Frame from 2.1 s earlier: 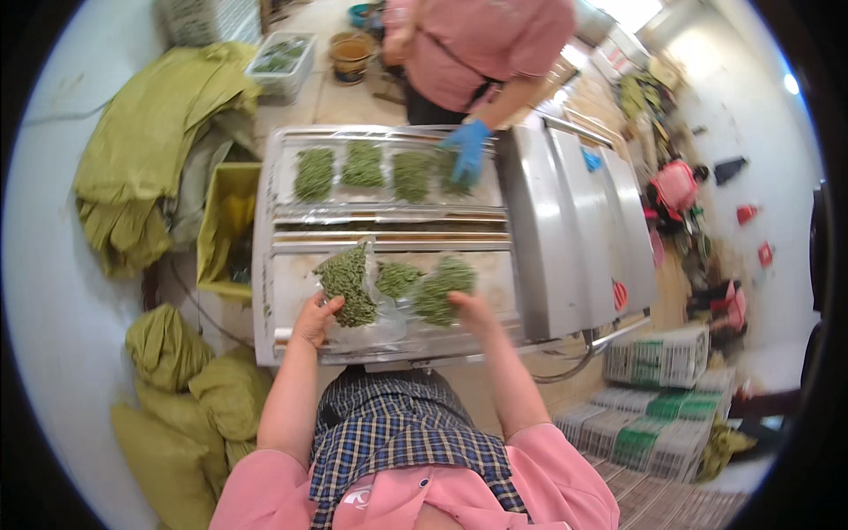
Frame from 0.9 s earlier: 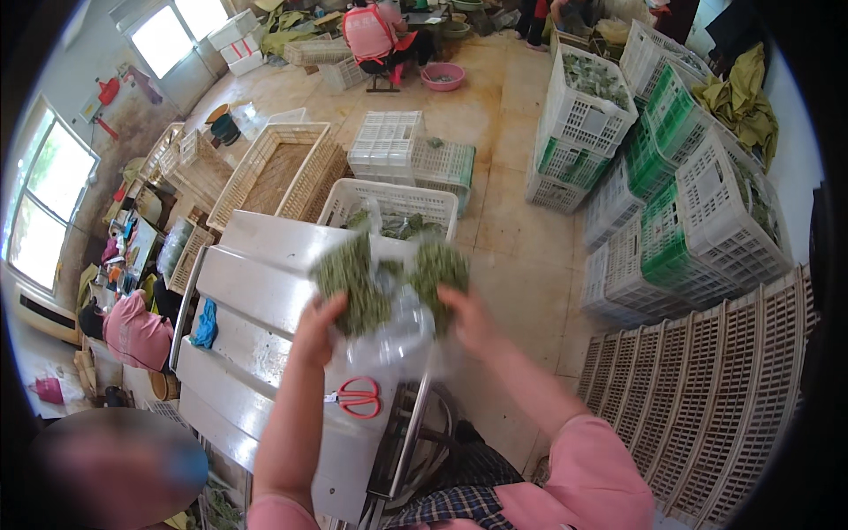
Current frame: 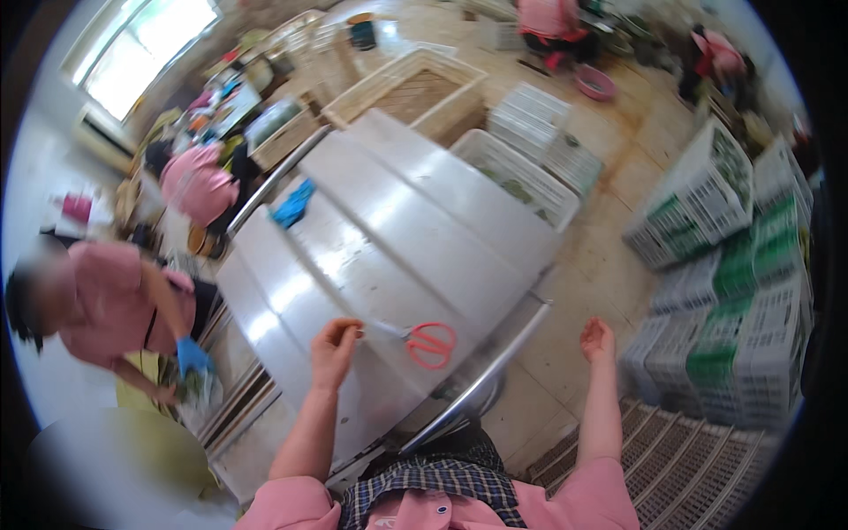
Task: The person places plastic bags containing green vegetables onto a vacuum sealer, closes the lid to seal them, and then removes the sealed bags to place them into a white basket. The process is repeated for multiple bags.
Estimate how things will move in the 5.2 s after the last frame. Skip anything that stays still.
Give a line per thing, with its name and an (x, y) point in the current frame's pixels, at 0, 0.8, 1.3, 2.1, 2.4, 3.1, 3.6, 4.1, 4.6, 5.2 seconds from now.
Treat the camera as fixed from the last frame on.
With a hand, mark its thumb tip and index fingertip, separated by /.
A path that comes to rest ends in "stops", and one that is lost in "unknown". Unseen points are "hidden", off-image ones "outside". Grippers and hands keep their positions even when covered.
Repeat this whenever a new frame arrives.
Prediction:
left hand: (352, 328)/(356, 323) (260, 467)/(255, 463) (259, 484)/(248, 486) stops
right hand: (598, 317)/(596, 315) (294, 433)/(288, 421) (317, 423)/(307, 406) (312, 425)/(303, 409) (311, 426)/(302, 412) (316, 430)/(305, 414) stops

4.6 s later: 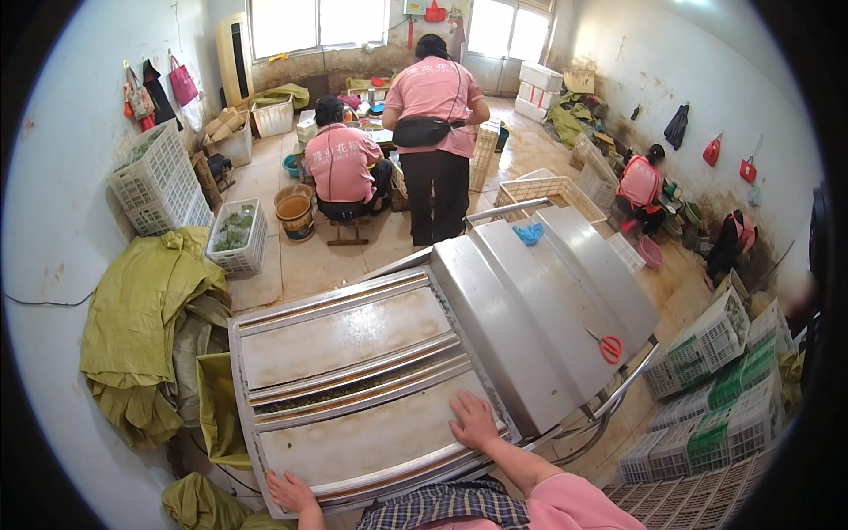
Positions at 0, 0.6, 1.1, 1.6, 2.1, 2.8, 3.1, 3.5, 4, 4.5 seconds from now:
clear bag of green vegetables: hidden hidden hidden hidden hidden (341, 377) (364, 385) (371, 457) (311, 471) (287, 452)
left hand: (285, 477)/(268, 474) (285, 477)/(268, 474) (290, 474)/(270, 472) (285, 473)/(269, 470) (279, 414)/(280, 402) (333, 426)/(342, 421) (339, 412)/(355, 404) (351, 469)/(368, 468) (312, 487)/(319, 477) (291, 479)/(286, 467)
right hand: (453, 423)/(453, 402) (453, 422)/(454, 402) (453, 424)/(455, 403) (454, 420)/(455, 400) (418, 405)/(418, 394) (378, 383)/(378, 384) (381, 414)/(379, 403) (407, 463)/(397, 450) (371, 469)/(358, 457) (351, 473)/(344, 454)

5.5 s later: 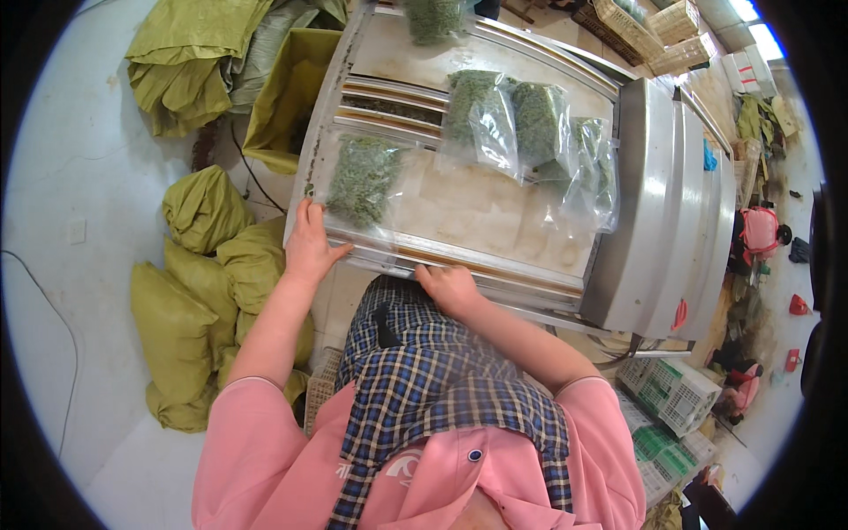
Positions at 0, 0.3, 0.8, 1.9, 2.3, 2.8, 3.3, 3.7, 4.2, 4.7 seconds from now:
clear bag of green vegetables: (362, 185) (365, 183) (370, 185) (387, 176) stops
clear bag of green vegetables: (480, 119) (480, 119) (480, 119) (480, 119) (472, 102) (457, 228) (460, 202) (485, 204) (480, 187) (475, 207)
left hand: (343, 242)/(322, 205) (346, 247)/(342, 195) (346, 245)/(343, 192) (417, 147)/(414, 143) (419, 99)/(422, 103) (397, 219)/(405, 216) (416, 226)/(409, 199) (422, 217)/(431, 198) (412, 203)/(430, 177) (401, 223)/(419, 202)
right hand: (420, 277)/(423, 273) (423, 283)/(423, 280) (431, 273)/(429, 267) (455, 221)/(456, 214) (455, 220)/(456, 214) (473, 225)/(466, 234) (479, 228)/(480, 217) (507, 238)/(504, 207) (483, 236)/(500, 217) (481, 255)/(488, 238)

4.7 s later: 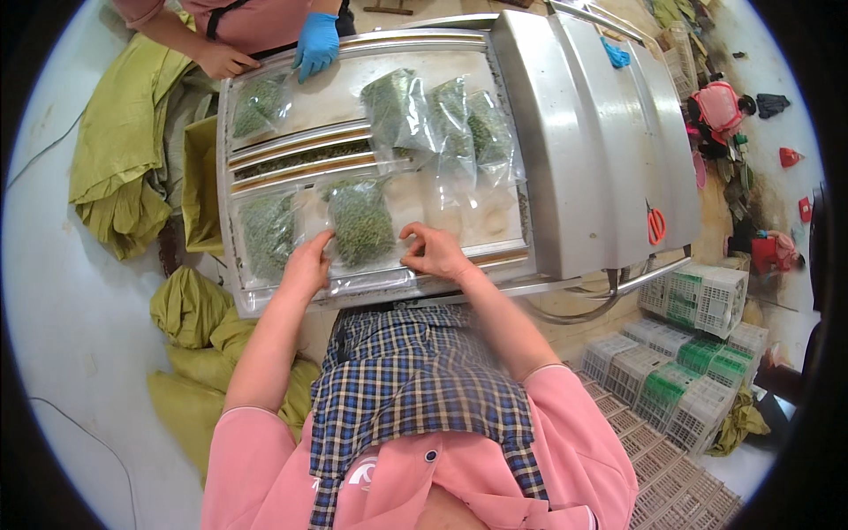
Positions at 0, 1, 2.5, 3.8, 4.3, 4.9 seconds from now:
clear bag of green vegetables: (490, 136) (469, 170) (471, 197) (484, 204) stops
clear bag of green vegetables: (452, 134) (452, 134) (452, 134) (446, 136) (437, 173) (420, 203)
left hand: (325, 260)/(333, 235) (416, 175)/(436, 179) (443, 232)/(440, 221) (381, 148)/(389, 133) (353, 139)/(359, 141) (365, 165)/(362, 169)
right hand: (406, 259)/(408, 240) (496, 192)/(485, 183) (509, 215)/(516, 205) (442, 157)/(442, 149) (477, 158)/(476, 154) (456, 163)/(458, 168)

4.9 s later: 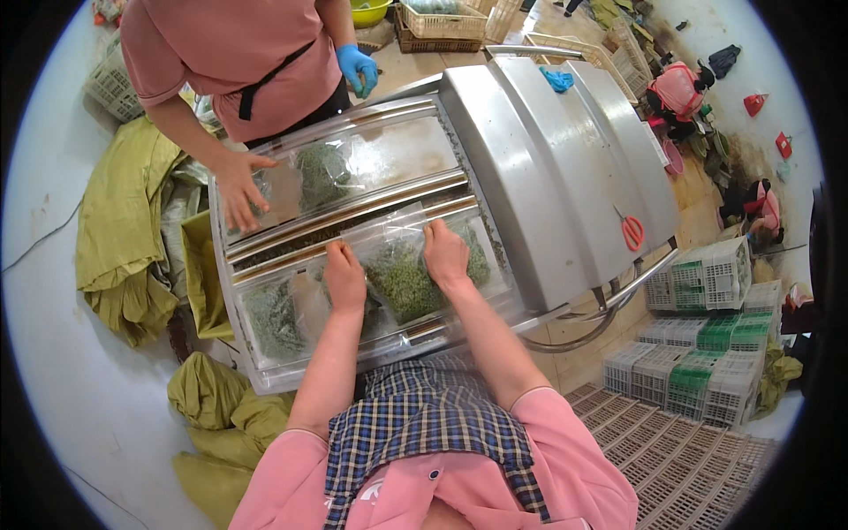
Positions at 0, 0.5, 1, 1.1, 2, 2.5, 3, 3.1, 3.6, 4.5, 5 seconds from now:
clear bag of green vegetables: (360, 302) (360, 302) (360, 302) (360, 302) (360, 302) (360, 302) (360, 302) (360, 302) (360, 302) (347, 302) (337, 298)
left hand: (347, 245)/(345, 249) (347, 240)/(341, 247) (337, 261)/(330, 247) (337, 264)/(331, 247) (350, 242)/(335, 239) (350, 242)/(339, 241) (357, 273)/(337, 242) (365, 285)/(345, 254) (289, 305)/(270, 277) (304, 286)/(300, 277) (311, 278)/(297, 257)
right hand: (428, 228)/(431, 232) (388, 243)/(396, 223) (371, 266)/(377, 238) (371, 267)/(377, 238) (369, 269)/(371, 240) (379, 251)/(410, 218) (444, 249)/(458, 214) (439, 251)/(454, 215) (373, 295)/(373, 252) (411, 316)/(392, 274) (403, 297)/(404, 254)

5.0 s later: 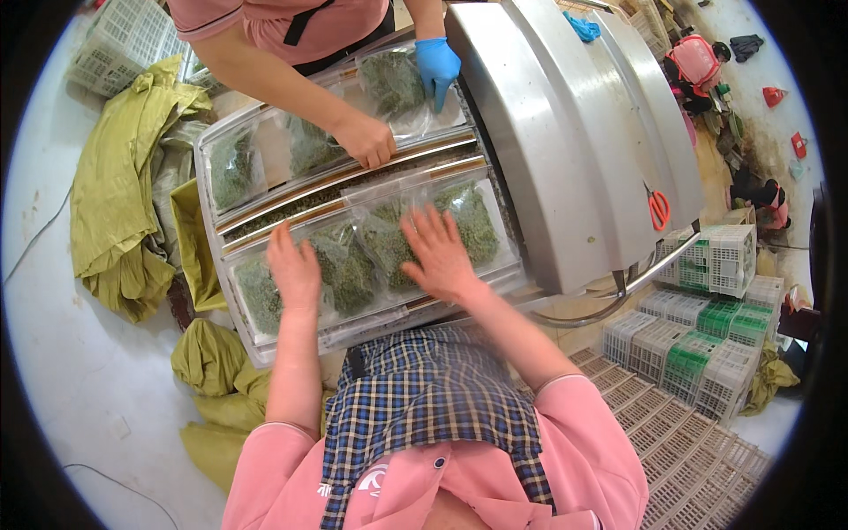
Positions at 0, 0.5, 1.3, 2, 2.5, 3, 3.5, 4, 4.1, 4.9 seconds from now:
stainless steel vacuum sealer lid: (580, 139) (580, 139) (580, 139) (581, 146) (565, 151) (566, 126) (584, 94) (526, 112) (502, 132) (367, 192)
left hand: (307, 243)/(291, 221) (397, 240)/(389, 209) (387, 283)/(383, 253) (441, 308)/(448, 298) (455, 294)/(465, 283) (442, 296)/(437, 289) (413, 368)/(409, 366) (570, 391)/(582, 378) (508, 390)/(502, 369) (296, 365)/(279, 350)
right hand: (406, 264)/(409, 217) (415, 227)/(424, 194) (519, 204)/(515, 178) (654, 247)/(635, 237) (691, 233)/(676, 228) (648, 236)/(647, 244) (671, 221)/(671, 225) (625, 309)/(626, 304) (569, 363)/(580, 342) (435, 357)/(431, 349)

